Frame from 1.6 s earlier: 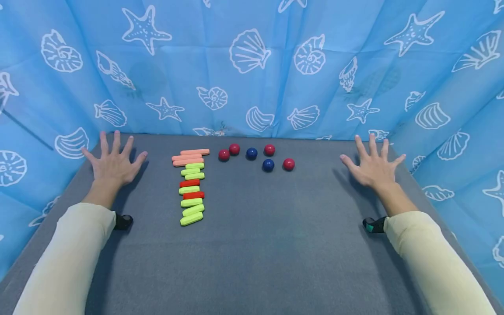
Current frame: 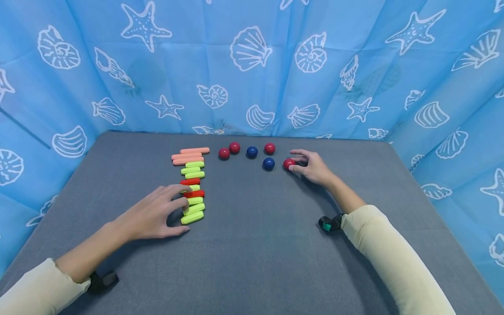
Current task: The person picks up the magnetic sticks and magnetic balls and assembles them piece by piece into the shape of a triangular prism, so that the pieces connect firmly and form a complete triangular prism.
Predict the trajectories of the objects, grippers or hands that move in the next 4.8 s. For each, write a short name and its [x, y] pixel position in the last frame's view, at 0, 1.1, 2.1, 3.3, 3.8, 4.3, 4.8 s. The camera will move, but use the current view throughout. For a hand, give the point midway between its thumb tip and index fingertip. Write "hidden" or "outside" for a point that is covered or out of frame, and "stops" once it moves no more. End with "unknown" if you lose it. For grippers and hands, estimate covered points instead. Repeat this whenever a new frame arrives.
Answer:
red magnetic ball: [289, 164] [288, 182] [275, 191] [275, 191] [274, 190] [274, 190] [277, 195]
red magnetic ball: [224, 153] [224, 153] [224, 153] [229, 162] [238, 181] [243, 185] [247, 184]
short neon yellow magnetic stick: [192, 218] [229, 201] [260, 190] stops
left hand: [192, 221] [227, 204] [257, 188] [237, 158] [246, 178] [251, 183] [253, 181]
right hand: [296, 160] [293, 180] [280, 191] stops

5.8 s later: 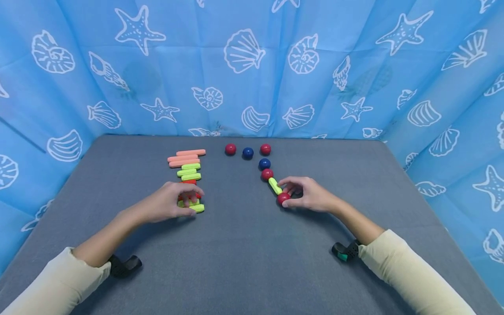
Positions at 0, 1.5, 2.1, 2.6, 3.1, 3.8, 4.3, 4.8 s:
short neon yellow magnetic stick: [196, 208] [254, 202] [262, 206] stops
short neon yellow magnetic stick: [190, 202] [190, 202] [190, 202] [192, 201] [196, 202] [244, 186] [256, 184] [255, 185]
left hand: [205, 205] [261, 195] [258, 194] [202, 200] [201, 202] [247, 183] [259, 180] [235, 146]

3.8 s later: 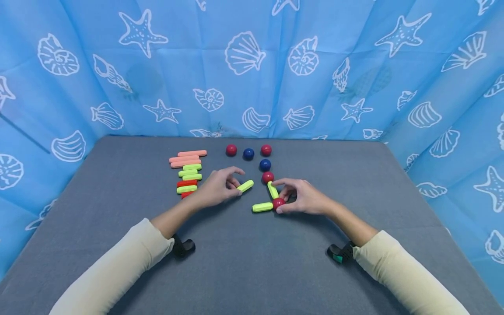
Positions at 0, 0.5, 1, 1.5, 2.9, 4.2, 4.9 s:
red magnetic ball: [231, 151] [231, 151] [231, 151] [233, 154] [245, 207] stops
short neon yellow magnetic stick: [245, 186] [256, 184] [256, 185] [256, 185] [256, 185] [256, 189] [260, 191]
left hand: [248, 184] [259, 181] [236, 146] [238, 149] [253, 201] [251, 192] [252, 193]
right hand: [279, 198] [279, 197] [279, 198] [279, 198] [279, 197] [271, 180] [270, 180]

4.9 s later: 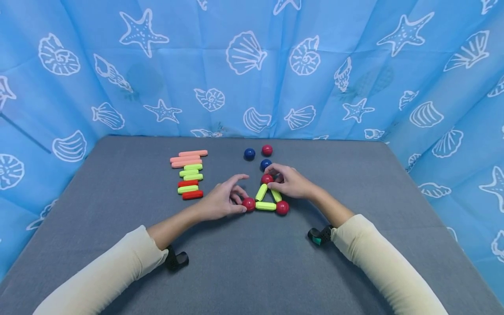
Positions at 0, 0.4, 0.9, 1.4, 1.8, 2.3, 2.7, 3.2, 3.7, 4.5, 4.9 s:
short red magnetic stick: [193, 194] [193, 194] [193, 194] [193, 194] [193, 194] [193, 194] [193, 194] [193, 194] [194, 195] [195, 195] [216, 194]
left hand: [253, 193] [256, 193] [257, 194] [257, 197] [257, 202] [257, 202] [258, 204] [258, 205] [238, 188] [202, 195] [224, 191]
right hand: [271, 181] [271, 180] [271, 183] [270, 181] [270, 182] [276, 186] [280, 189] [279, 193] [280, 198] stops

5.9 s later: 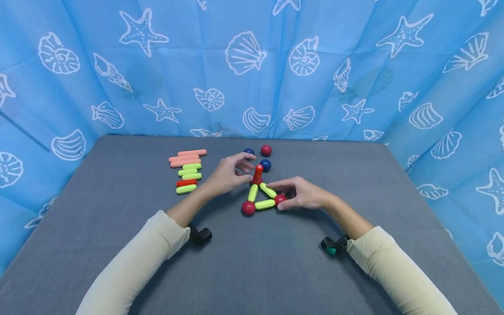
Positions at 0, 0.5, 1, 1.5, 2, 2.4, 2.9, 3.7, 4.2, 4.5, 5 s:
blue magnetic ball: [249, 152] [249, 152] [249, 152] [249, 152] [249, 152] [249, 152] [249, 152] [249, 158] [257, 152] [262, 159] [259, 162]
short neon yellow magnetic stick: [186, 188] [188, 189] [190, 190] [229, 189] [251, 199] stops
left hand: [258, 169] [206, 182] [194, 190] [236, 189] [259, 200] [252, 200] [245, 159] [254, 155] [259, 147] [264, 153] [262, 156]

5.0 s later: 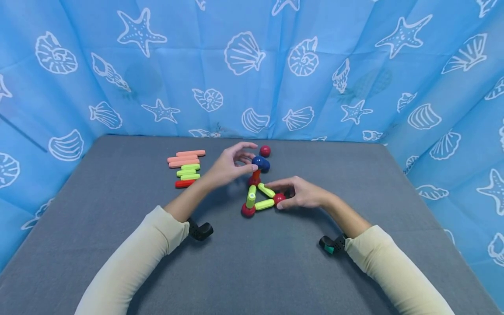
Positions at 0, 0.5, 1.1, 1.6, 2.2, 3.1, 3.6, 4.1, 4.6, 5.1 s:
blue magnetic ball: [265, 165] [265, 165] [265, 165] [256, 155] [253, 171] [252, 190] stops
long peach magnetic stick: [184, 163] [184, 163] [184, 163] [184, 163] [184, 163] [184, 163] [184, 163] [185, 163] [200, 153] [238, 182]
left hand: [261, 157] [258, 152] [266, 159] [260, 152] [257, 164] [227, 178] [184, 162] [179, 164] [195, 143] [238, 166]

